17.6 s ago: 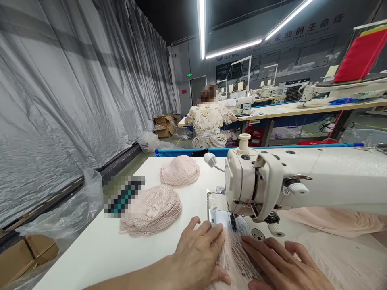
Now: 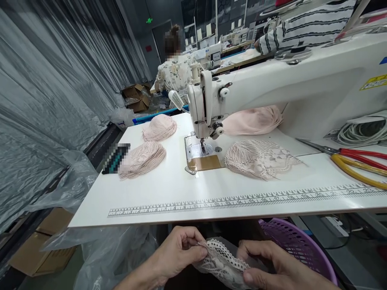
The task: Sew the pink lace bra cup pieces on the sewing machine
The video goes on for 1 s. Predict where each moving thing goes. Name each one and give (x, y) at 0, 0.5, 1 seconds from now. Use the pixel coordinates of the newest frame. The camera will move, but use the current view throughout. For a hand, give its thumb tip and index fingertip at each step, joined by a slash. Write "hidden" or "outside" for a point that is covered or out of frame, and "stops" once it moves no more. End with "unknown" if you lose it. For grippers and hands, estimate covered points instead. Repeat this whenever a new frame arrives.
pink lace bra cup piece: (224, 263) (232, 265) (232, 263)
left hand: (215, 251)/(206, 252) (224, 261)/(214, 259) (221, 258)/(212, 257)

